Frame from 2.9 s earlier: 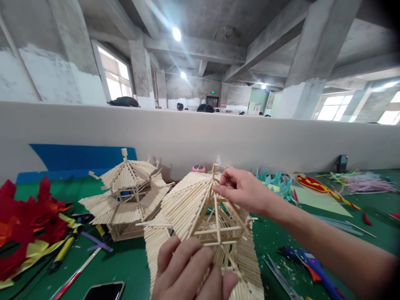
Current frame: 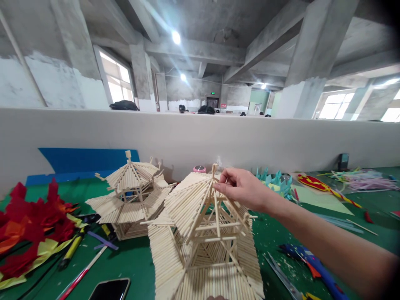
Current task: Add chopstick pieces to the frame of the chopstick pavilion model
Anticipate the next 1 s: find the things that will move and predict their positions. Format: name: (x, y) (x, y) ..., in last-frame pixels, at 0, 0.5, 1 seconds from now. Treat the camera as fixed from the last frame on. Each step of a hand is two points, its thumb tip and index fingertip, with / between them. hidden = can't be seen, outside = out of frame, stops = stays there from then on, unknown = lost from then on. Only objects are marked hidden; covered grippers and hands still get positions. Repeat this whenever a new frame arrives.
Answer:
short chopstick piece: (217, 215) (225, 208) (225, 208)
right hand: (216, 186)/(224, 189) (271, 215)/(272, 216) (267, 238)/(265, 239)

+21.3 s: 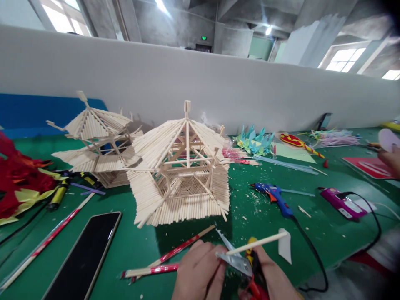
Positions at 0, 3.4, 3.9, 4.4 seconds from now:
scissors with red and yellow handles: (249, 268) (281, 234) stops
bare wooden chopstick: (254, 245) hidden (213, 263) (212, 262)
right hand: (252, 287)/(241, 246) (251, 250)/(244, 226) (229, 269)/(223, 263) (221, 264)/(216, 264)

